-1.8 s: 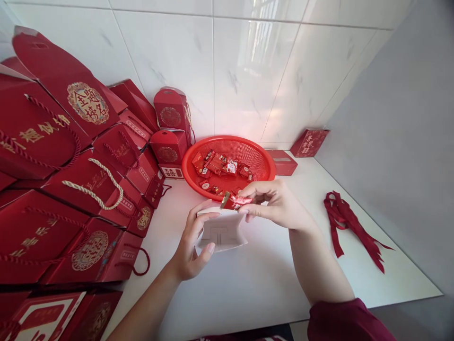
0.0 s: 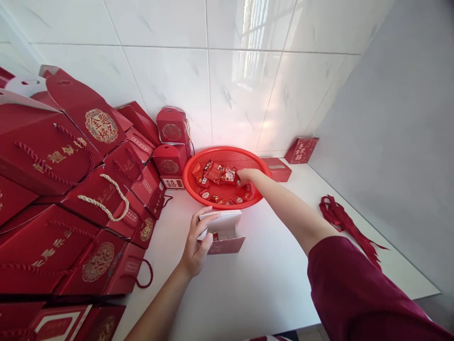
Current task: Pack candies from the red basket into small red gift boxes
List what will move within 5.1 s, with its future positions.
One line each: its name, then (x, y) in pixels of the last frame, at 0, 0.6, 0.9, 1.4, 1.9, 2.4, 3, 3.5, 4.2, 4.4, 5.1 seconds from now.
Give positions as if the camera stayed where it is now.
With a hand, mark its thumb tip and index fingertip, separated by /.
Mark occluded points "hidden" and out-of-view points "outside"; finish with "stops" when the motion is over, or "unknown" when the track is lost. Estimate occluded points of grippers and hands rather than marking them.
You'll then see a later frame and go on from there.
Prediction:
small open gift box with white lining: (223, 233) (228, 238) (229, 236) (230, 235) (230, 236) (224, 231) (222, 233) (223, 236) (225, 237) (226, 238) (226, 242)
red candy with round white label: hidden (239, 191) (239, 201) (237, 216) (242, 192) hidden hidden hidden hidden hidden hidden
red candy packet with white label: hidden hidden hidden hidden hidden hidden hidden hidden (232, 199) (227, 209) (226, 217)
left hand: (211, 233)/(219, 216) (216, 246)/(224, 224) (215, 246)/(224, 225) (219, 253)/(224, 226) (219, 253)/(225, 228) (213, 244)/(220, 221) stops
right hand: (237, 183)/(239, 181) (239, 191)/(235, 189) (240, 206)/(238, 205) (243, 211)/(241, 215) (247, 185)/(248, 191) (233, 164)/(226, 167) (204, 188)/(203, 183) (207, 179)/(207, 179) (236, 204)/(228, 186) (232, 212)/(220, 199) (234, 223)/(219, 212)

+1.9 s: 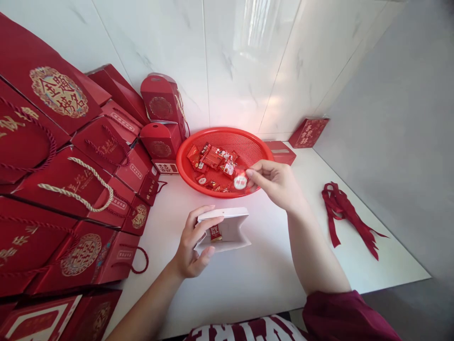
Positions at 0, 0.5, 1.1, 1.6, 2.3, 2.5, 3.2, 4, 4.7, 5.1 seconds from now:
small open gift box with white lining: (226, 230) (221, 224) (220, 226) (222, 227) (222, 228) (222, 229) (224, 231) (224, 228) (224, 234) (224, 240)
red candy packet with white label: hidden hidden hidden hidden (229, 189) (223, 200) (222, 210) (253, 220) (259, 213) (277, 203)
left hand: (214, 247)/(221, 219) (207, 236)/(215, 212) (208, 237)/(216, 214) (208, 235)/(218, 214) (209, 234)/(218, 213) (209, 234)/(217, 213) (209, 235)/(218, 214) (210, 234)/(217, 212) (204, 227)/(200, 203) (185, 169)/(176, 151)
right hand: (248, 172)/(248, 179) (231, 147)/(224, 151) (199, 174)/(198, 168) (202, 164)/(201, 163) (234, 194)/(225, 174) (229, 203)/(216, 188) (230, 217)/(214, 205) (259, 227)/(238, 200) (267, 219)/(244, 176) (285, 207)/(264, 166)

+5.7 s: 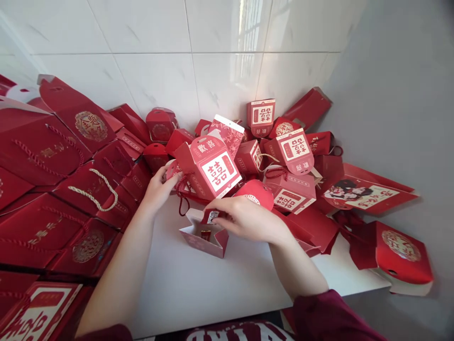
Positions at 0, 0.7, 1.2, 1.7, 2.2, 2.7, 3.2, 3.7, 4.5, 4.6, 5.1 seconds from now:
red double-happiness gift box: (209, 166) (203, 159) (224, 154) (221, 147) (220, 130) (304, 117) (300, 153) stops
red gift box with cord handle: hidden (269, 136) (269, 151) (269, 151) (291, 129) (350, 155) stops
left hand: (181, 173)/(178, 165) (190, 152)/(194, 151) (211, 146)/(213, 145) (204, 140)/(211, 139) (202, 122)/(209, 121) (305, 105)/(291, 103) (231, 111)/(226, 96) (187, 167)/(174, 158) (204, 183)/(186, 165) stops
right hand: (218, 219)/(206, 216) (250, 172)/(246, 152) (283, 152)/(279, 147) (263, 157)/(290, 138) (302, 128)/(323, 118) (370, 129)/(390, 119) (442, 150)/(445, 131) (247, 170)/(240, 168) (232, 177)/(226, 164) (235, 179)/(228, 169) (234, 176)/(230, 179)

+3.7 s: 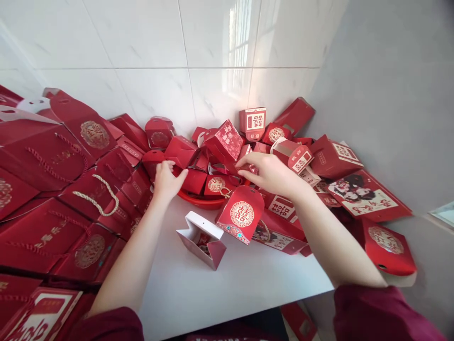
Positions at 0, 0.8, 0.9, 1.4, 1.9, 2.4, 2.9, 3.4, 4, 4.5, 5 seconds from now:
long dark red ribbon: hidden hidden hidden (226, 172) (339, 95) outside (359, 193) hidden hidden hidden hidden
red floral gift box: (225, 143) (225, 143) (225, 143) (225, 143) (225, 143) (225, 143) (225, 143) (213, 169) (307, 104) (274, 127) (274, 127)
small red gift box with white label: (245, 156) (245, 156) (245, 156) (245, 156) (245, 156) (245, 156) (245, 156) (245, 156) (245, 156) (240, 161) (262, 133)
left hand: (186, 171)/(174, 163) (202, 187)/(184, 170) stops
right hand: (243, 171)/(237, 170) (230, 180)/(223, 168) (232, 181)/(225, 173) (232, 179)/(228, 181) (366, 84)/(358, 95) outside (377, 179)/(380, 186) (231, 159)/(221, 142) (341, 87)/(353, 76) (234, 166)/(233, 146) (266, 135)/(274, 105)

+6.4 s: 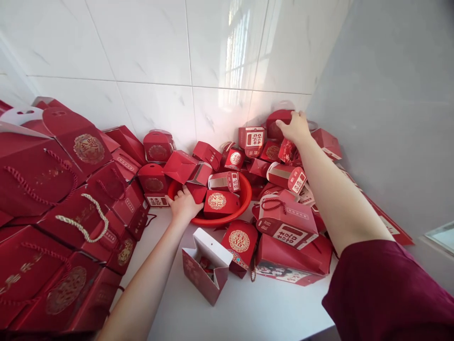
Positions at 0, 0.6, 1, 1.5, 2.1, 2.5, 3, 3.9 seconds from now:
red gift box with folded base: (180, 167) (176, 167) (207, 129) (312, 123) (307, 135) hidden hidden hidden
red double-happiness gift box: (224, 181) (224, 181) (224, 181) (224, 181) (222, 182) (256, 144) (330, 127) (341, 138)
red gift box with round gold emblem: (395, 274) (395, 274) (395, 274) (395, 274) (395, 274) (395, 274) (395, 274) (359, 250)
right hand: (278, 122)/(292, 111) (180, 186)/(180, 154) (210, 151)/(216, 115) (305, 125)/(324, 117) (233, 181)/(226, 183) (274, 134)/(273, 132) (352, 118)/(371, 111) (382, 248)/(386, 244)

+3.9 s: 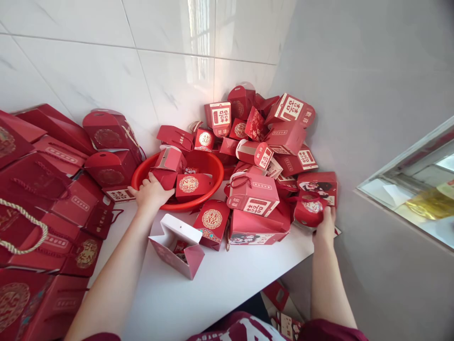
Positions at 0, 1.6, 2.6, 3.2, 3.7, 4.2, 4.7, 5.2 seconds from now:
red gift box with gold rope handles: (163, 178) hidden (156, 138) (191, 111) (312, 42) (309, 54) (306, 71) (306, 71)
small red gift box with gold emblem: (192, 185) (185, 187) (265, 87) stops
red double-happiness gift box: (170, 159) (170, 159) (170, 159) (170, 159) (167, 176) (161, 171) (188, 145) (330, 159)
right hand: (326, 205)/(330, 201) (192, 199)/(181, 177) (213, 138)/(194, 78) (210, 137)/(204, 82) (301, 54)/(340, 48) unknown

